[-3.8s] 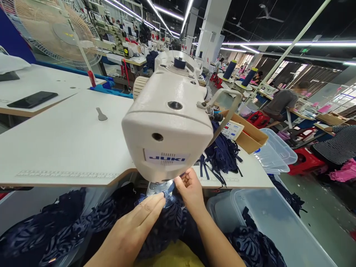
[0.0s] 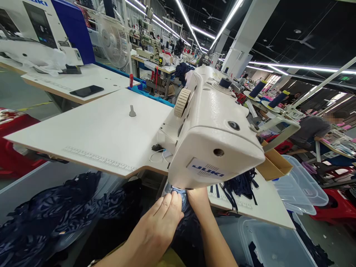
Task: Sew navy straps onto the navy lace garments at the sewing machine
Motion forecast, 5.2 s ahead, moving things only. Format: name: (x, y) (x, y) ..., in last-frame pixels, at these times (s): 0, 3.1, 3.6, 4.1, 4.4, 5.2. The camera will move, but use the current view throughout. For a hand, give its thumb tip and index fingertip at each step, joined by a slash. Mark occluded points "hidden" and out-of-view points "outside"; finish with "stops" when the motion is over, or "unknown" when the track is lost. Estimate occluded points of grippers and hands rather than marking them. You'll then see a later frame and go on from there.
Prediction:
navy lace garment: (186, 219) (175, 227) (171, 234) (172, 238) (170, 240) (173, 239)
navy strap: hidden (193, 204) (185, 207) (176, 215) (177, 222) (183, 219)
left hand: (179, 210)/(183, 196) (162, 210)/(163, 198) (174, 212)/(171, 211) (171, 219)/(171, 222) (171, 225)/(174, 230) (171, 225)/(170, 223)
right hand: (186, 176)/(179, 168) (195, 209)/(188, 201) (186, 211)/(184, 210) (177, 225)/(173, 228) (179, 222)/(174, 224) (184, 227)/(181, 215)

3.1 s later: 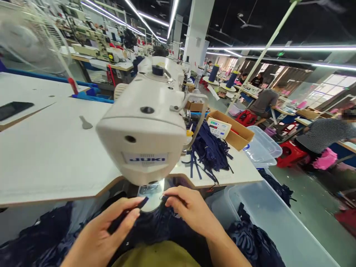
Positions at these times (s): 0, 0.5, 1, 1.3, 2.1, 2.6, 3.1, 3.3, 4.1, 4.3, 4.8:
navy lace garment: (153, 225) (150, 233) (151, 236) (150, 239) (151, 237) (151, 232) (149, 232) (148, 232) (150, 236) (150, 233) (146, 218)
navy strap: (167, 197) (161, 202) (153, 214) (156, 219) (160, 214) (159, 206) (174, 205) (175, 211) (174, 210) (170, 206) (164, 189)
left hand: (136, 215)/(137, 203) (149, 212)/(148, 212) (148, 219)/(149, 222) (149, 225)/(155, 228) (148, 224)/(148, 224) (150, 218)/(147, 221) (155, 219)/(153, 222) (152, 221)/(151, 226) (151, 225)/(150, 225) (153, 221)/(149, 222) (142, 216)/(131, 199)
right hand: (170, 201)/(162, 196) (162, 206)/(160, 205) (154, 222)/(152, 227) (158, 218)/(153, 222) (160, 221)/(155, 212) (170, 211)/(160, 219) (166, 213)/(163, 214) (157, 225)/(162, 220) (157, 218)/(160, 219) (156, 212)/(157, 213) (157, 201)/(159, 190)

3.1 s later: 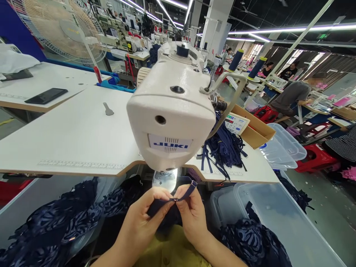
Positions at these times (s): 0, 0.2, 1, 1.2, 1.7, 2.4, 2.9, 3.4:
navy lace garment: (164, 212) (164, 212) (164, 216) (164, 213) (160, 200) (173, 196) (177, 200) (179, 199)
navy strap: (187, 192) (189, 198) (187, 197) (183, 192) (177, 176) (180, 173) hidden hidden
left hand: (169, 202)/(167, 204) (167, 204)/(166, 207) (165, 206)/(164, 207) (167, 203)/(163, 204) (158, 197)/(148, 181) (164, 197)/(174, 184) (164, 193)/(171, 180) (168, 192)/(172, 178)
right hand: (180, 198)/(177, 199) (171, 207)/(176, 203) (171, 202)/(173, 203) (170, 196)/(171, 196) (171, 186)/(173, 176) (177, 171)/(178, 175) (174, 164)/(171, 168) (173, 164)/(169, 168)

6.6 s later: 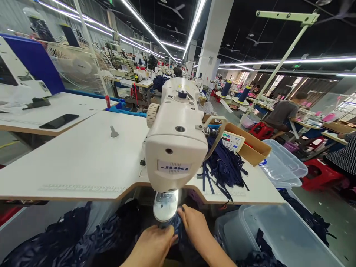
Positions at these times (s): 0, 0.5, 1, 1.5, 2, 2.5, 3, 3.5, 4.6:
navy lace garment: (177, 234) (177, 238) (161, 242) (173, 231) (175, 225) (176, 222) (175, 220) (176, 222) (173, 219)
left hand: (171, 234)/(169, 242) (171, 243)/(176, 223) (160, 222)/(160, 216) (159, 219)/(175, 210) (156, 213)/(171, 199) (156, 213)/(171, 199) (154, 213)/(169, 199) (162, 212)/(171, 200) (166, 219)/(173, 203)
right hand: (179, 207)/(181, 218) (179, 212)/(178, 220) (171, 216)/(167, 216) (180, 202)/(178, 196) (180, 191)/(181, 191) (181, 191)/(180, 192) (179, 191)/(179, 192) (181, 190)/(181, 194) (181, 191)/(182, 194)

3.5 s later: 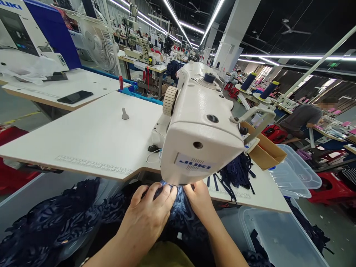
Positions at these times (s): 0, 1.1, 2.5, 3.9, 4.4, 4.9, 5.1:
navy lace garment: (181, 214) (178, 211) (177, 212) (191, 240) (182, 231) (175, 223) (172, 226)
navy strap: hidden hidden hidden hidden (232, 161) (242, 169) (216, 176)
left hand: (168, 202)/(177, 191) (172, 210)/(180, 195) (165, 207)/(174, 193) unknown
right hand: (187, 183)/(187, 187) (187, 184)/(189, 187) (187, 183)/(185, 184) (197, 217)/(191, 212) (234, 160)/(234, 161) (245, 160)/(240, 164) (222, 171)/(215, 173)

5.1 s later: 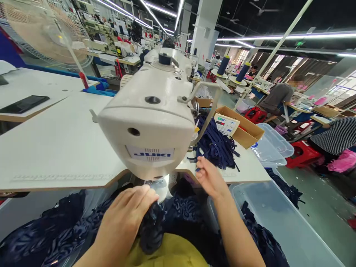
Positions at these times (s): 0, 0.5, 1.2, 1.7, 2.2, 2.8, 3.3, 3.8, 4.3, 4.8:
navy lace garment: (156, 221) (148, 219) (152, 219) (149, 219) (157, 217) (163, 213) (167, 211) (162, 215) (163, 217) (165, 214)
navy strap: (198, 163) (171, 181) (173, 177) (172, 178) hidden hidden hidden hidden hidden hidden
left hand: (152, 202)/(156, 193) (150, 210)/(158, 196) (152, 207)/(162, 196) (154, 203)/(165, 194) (158, 204)/(164, 192) (158, 195)/(164, 185) (159, 196)/(163, 186) (157, 199)/(160, 187) (160, 200)/(163, 189) (161, 197)/(164, 186)
right hand: (203, 158)/(198, 161) (171, 178)/(171, 178) (167, 182)/(168, 177) (168, 182)/(167, 176) (167, 171)/(165, 170) (164, 168)/(162, 169) (163, 168)/(157, 162) (161, 168)/(155, 161) (163, 171)/(154, 166) (165, 168)/(159, 159)

